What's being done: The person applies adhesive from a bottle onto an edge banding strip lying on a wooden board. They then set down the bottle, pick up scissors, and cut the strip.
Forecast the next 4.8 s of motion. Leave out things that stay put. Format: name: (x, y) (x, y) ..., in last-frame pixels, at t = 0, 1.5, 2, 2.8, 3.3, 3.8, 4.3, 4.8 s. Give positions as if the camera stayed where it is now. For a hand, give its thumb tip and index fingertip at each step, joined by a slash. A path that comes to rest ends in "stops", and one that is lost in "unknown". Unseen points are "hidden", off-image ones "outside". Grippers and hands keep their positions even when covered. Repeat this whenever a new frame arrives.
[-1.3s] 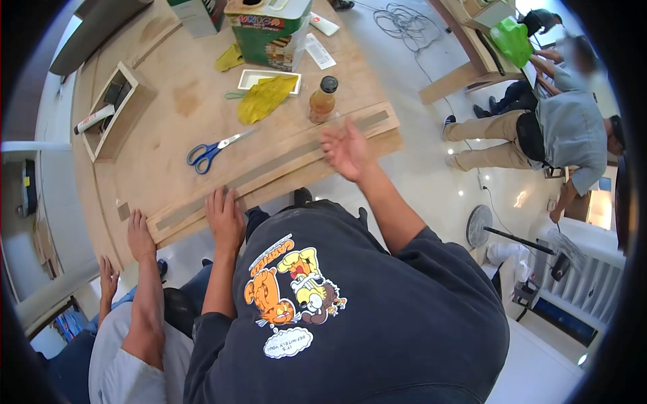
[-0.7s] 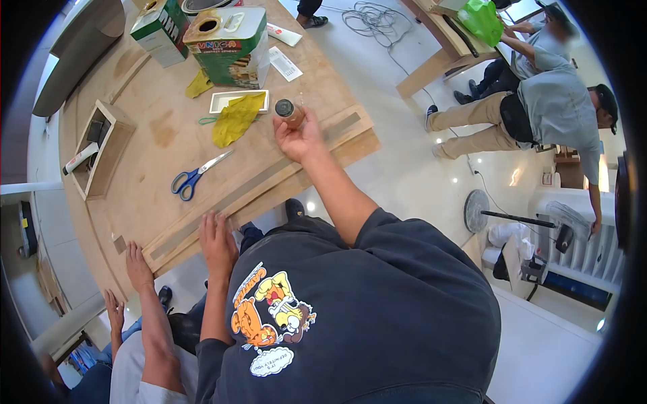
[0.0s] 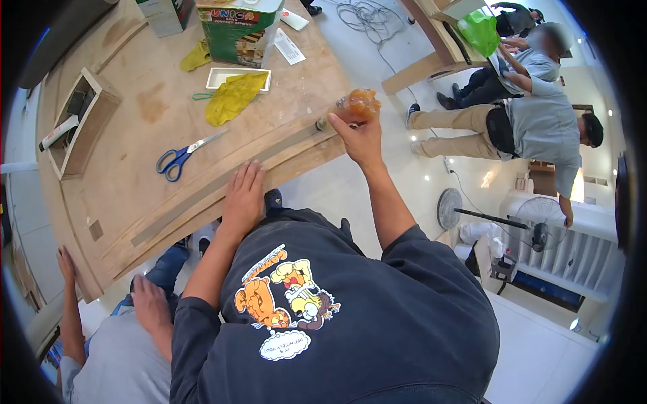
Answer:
plastic bottle of amber adhesive with black cap: (351, 109) (354, 108) (380, 97) (346, 114) (380, 99) (372, 96) (380, 100) (372, 101)
left hand: (259, 191)/(261, 170) (257, 192)/(258, 169) (257, 193)/(259, 170) (256, 192)/(258, 171) (256, 193)/(257, 172) (256, 191)/(256, 171) (251, 189)/(254, 171) (237, 196)/(239, 178)
right hand: (331, 118)/(351, 101) (336, 113)/(355, 97) (363, 101)/(382, 91) (330, 121)/(352, 103) (362, 103)/(381, 94) (357, 98)/(377, 90) (366, 102)/(383, 95) (351, 104)/(371, 96)

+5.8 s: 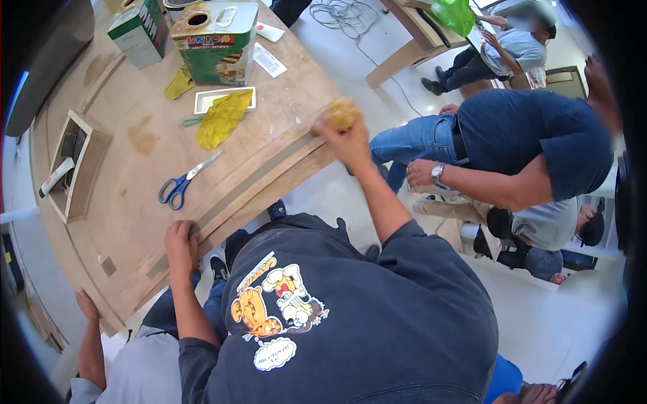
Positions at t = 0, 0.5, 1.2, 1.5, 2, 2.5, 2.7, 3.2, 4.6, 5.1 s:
plastic bottle of amber adhesive with black cap: (339, 116) (338, 119) (364, 106) (368, 105) (345, 109) (307, 140) (288, 152) (306, 141) (329, 131) (330, 122)
left hand: (195, 236)/(192, 225) (196, 237)/(191, 226) (183, 250)/(177, 239) (176, 258)/(167, 248) (159, 270)/(151, 260) (161, 272)/(152, 262) (161, 271)/(150, 261) (163, 272)/(152, 262) (154, 277)/(145, 261) (153, 278)/(142, 265)
right hand: (319, 128)/(338, 110) (317, 133)/(333, 114) (345, 112)/(365, 101) (349, 112)/(368, 101) (328, 118)/(345, 103) (287, 159)/(298, 133) (272, 170)/(282, 142) (285, 156)/(300, 129) (305, 144)/(321, 130) (311, 131)/(331, 116)

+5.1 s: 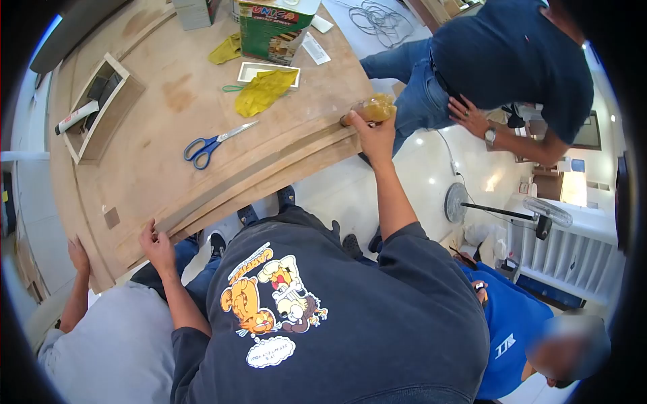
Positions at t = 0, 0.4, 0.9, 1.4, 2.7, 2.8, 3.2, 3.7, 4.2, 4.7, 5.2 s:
plastic bottle of amber adhesive with black cap: (371, 110) (256, 167) (278, 157) (279, 159) (191, 207) (199, 199) (269, 157) (211, 181) (224, 185) (216, 185) (158, 227)
left hand: (159, 235)/(151, 219) (162, 233)/(153, 217) (161, 229)/(155, 221) (161, 228)/(156, 223) (162, 228)/(158, 223) (161, 228)/(157, 223) (162, 231)/(157, 225) (203, 275)/(193, 273) (283, 290)/(276, 290) (267, 303)/(261, 303) (261, 305)/(254, 306)
right hand: (354, 114)/(372, 106) (245, 181)/(256, 149) (259, 178)/(271, 144) (262, 178)/(272, 145) (195, 219)/(186, 186) (201, 215)/(193, 179) (259, 179)/(260, 148) (221, 203)/(198, 177) (238, 202)/(213, 188) (234, 202)/(210, 191) (178, 241)/(152, 226)

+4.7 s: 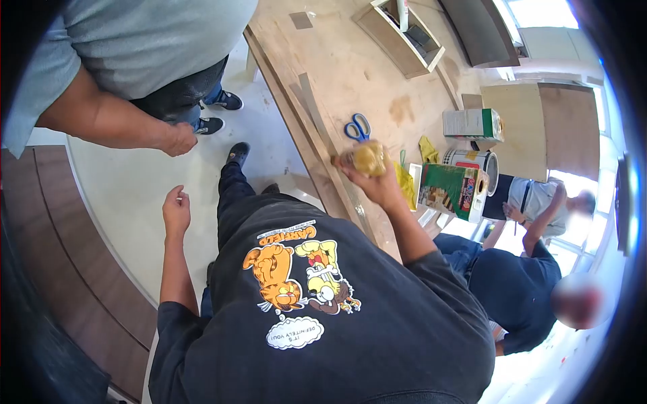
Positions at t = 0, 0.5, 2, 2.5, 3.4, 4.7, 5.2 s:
plastic bottle of amber adhesive with black cap: (363, 158) (331, 88) (323, 67) (320, 64) (316, 54) (331, 71) (314, 54)
left hand: (184, 195)/(182, 187) (182, 189)/(179, 179) (186, 191)/(183, 182) (182, 188)/(178, 180) (190, 182)/(187, 173) (194, 182)/(192, 173) (198, 176)/(195, 166)
right hand: (344, 172)/(355, 150) (313, 108)/(328, 80) (306, 81)/(321, 57) (304, 81)/(315, 56) (302, 73)/(312, 47) (316, 88)/(324, 68) (298, 69)/(313, 43)

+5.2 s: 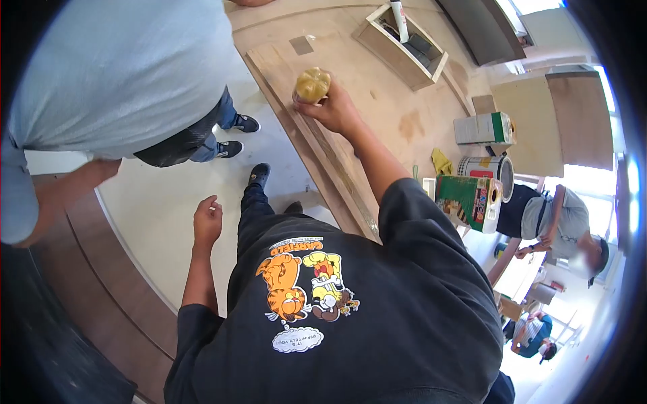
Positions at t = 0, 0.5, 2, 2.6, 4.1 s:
plastic bottle of amber adhesive with black cap: (311, 87) (364, 160) (391, 221) (386, 234) (409, 249)
left hand: (218, 206)/(215, 197) (231, 190)/(229, 179) (327, 69)/(336, 71) (335, 74)/(346, 76) (352, 96)/(361, 96)
right hand: (298, 105)/(310, 75) (342, 176)/(361, 146) (384, 199)/(392, 217) (381, 212)/(387, 229) (406, 235)/(414, 250)

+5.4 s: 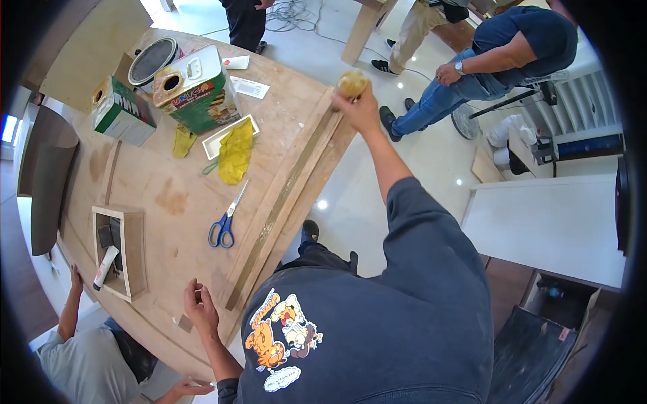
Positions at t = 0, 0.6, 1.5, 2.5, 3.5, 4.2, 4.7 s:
plastic bottle of amber adhesive with black cap: (351, 87) (360, 80) (345, 78) (336, 103) (203, 284) (187, 266) (188, 268)
left hand: (202, 288)/(195, 279) (203, 290)/(196, 281) (208, 294)/(201, 286) (212, 298)/(203, 288) (225, 285)/(199, 268) (202, 274)/(187, 259) (200, 298)/(182, 286)
right hand: (334, 97)/(352, 81) (342, 85)/(361, 71) (330, 90)/(345, 73) (324, 118)/(336, 97) (208, 256)/(196, 271) (290, 271)/(293, 272) (319, 229)/(320, 231)

